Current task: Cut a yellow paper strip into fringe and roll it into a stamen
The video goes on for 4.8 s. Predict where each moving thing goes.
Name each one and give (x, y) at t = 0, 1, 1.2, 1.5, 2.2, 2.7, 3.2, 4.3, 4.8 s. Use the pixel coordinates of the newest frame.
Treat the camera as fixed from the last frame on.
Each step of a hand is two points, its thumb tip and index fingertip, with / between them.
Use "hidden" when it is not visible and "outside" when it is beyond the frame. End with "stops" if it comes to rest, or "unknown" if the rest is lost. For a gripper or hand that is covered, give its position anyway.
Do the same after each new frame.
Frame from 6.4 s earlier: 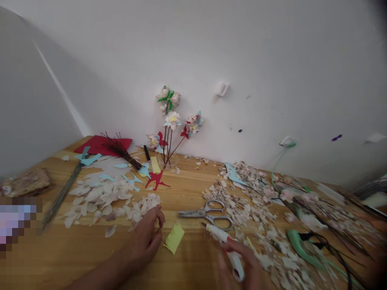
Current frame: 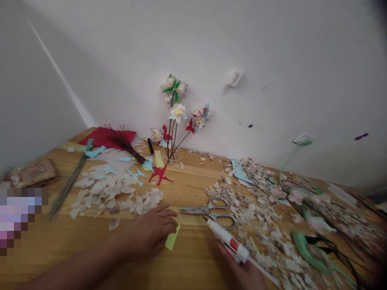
yellow fringed paper strip: (172, 238) (173, 230) stops
white hot glue gun: (230, 242) (197, 225) (197, 226) (197, 226) (200, 237) (201, 243) (195, 222) (226, 238) (229, 241)
left hand: (165, 235)/(179, 238) (160, 240)/(176, 231) (160, 239)/(177, 231) (163, 241)/(176, 234) (156, 243)/(175, 241) (155, 244)/(176, 244) (154, 245)/(176, 244) (151, 249)/(175, 248) (158, 229)/(172, 215)
right hand: (222, 246)/(220, 241) (193, 232)/(194, 231) (192, 231)/(193, 231) (192, 232)/(194, 232) (195, 244)/(197, 241) (197, 251)/(199, 250) (190, 228)/(193, 228) (218, 242)/(216, 238) (223, 248)/(227, 239)

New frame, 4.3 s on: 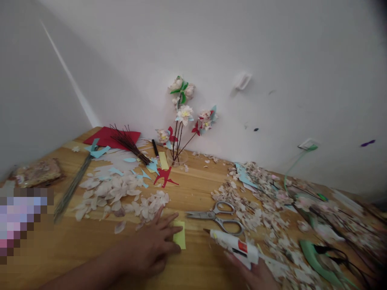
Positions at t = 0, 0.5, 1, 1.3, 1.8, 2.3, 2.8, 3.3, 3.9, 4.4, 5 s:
yellow fringed paper strip: (180, 235) (179, 236) (179, 236) (179, 236) (182, 247) (179, 253) (172, 243) (171, 241) stops
left hand: (158, 255)/(183, 255) (165, 233)/(180, 219) (172, 227)/(173, 231) (160, 224)/(173, 215) (161, 226)/(177, 217) (168, 233)/(178, 221) (174, 227)/(171, 215) (175, 229)/(172, 215) (175, 229)/(171, 216) stops
right hand: (229, 250)/(224, 245) (232, 256)/(235, 246) (204, 244)/(202, 232) (191, 227)/(184, 211) (191, 234)/(183, 217) (187, 237)/(181, 220) (183, 230)/(184, 219) (178, 229)/(179, 226) stops

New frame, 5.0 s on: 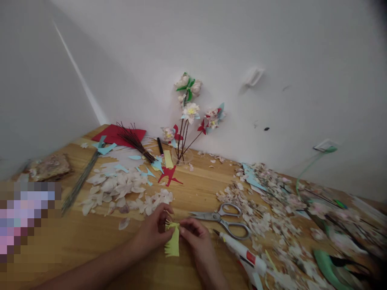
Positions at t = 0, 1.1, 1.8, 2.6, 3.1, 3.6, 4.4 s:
left hand: (176, 230)/(172, 216) (178, 227)/(169, 214) (176, 220)/(168, 207) (177, 222)/(171, 212) (175, 221)/(171, 212) (177, 219)/(170, 212) (178, 221)/(170, 213)
right hand: (180, 229)/(181, 225) (180, 231)/(181, 226) (178, 222)/(176, 229) (179, 226)/(176, 231) (179, 225)/(176, 231) (179, 225)/(177, 232) (181, 224)/(180, 232)

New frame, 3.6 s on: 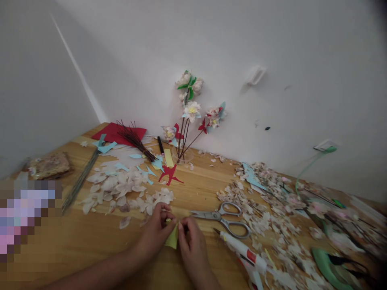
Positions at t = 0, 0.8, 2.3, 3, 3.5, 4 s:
yellow fringed paper strip: (172, 238) (174, 237) (174, 239) (174, 246) stops
left hand: (178, 218)/(170, 211) (179, 220)/(171, 212) (179, 228)/(171, 215) (178, 224)/(172, 219) stops
right hand: (180, 224)/(178, 231) (182, 223)/(181, 231) (181, 229)/(179, 229) (183, 232)/(176, 234) (182, 229)/(180, 230) (181, 227)/(180, 237)

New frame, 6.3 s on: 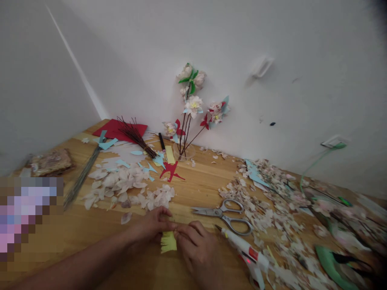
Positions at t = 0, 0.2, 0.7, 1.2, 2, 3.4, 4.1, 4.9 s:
yellow fringed paper strip: (169, 242) (167, 237) (171, 235) (168, 233) (173, 231) (173, 230) (171, 229) (167, 234)
left hand: (178, 224)/(170, 215) (178, 220)/(170, 213) (177, 218)/(170, 210) (179, 219)/(171, 209) (177, 227)/(171, 212) (175, 226)/(172, 207) (175, 226)/(170, 209) (173, 221)/(170, 213)
right hand: (180, 237)/(170, 234) (181, 245)/(166, 237) (182, 234)/(171, 232) (184, 229)/(182, 226) (183, 228)/(184, 225) (181, 229)/(190, 212) (182, 228)/(193, 217) (182, 237)/(175, 234)

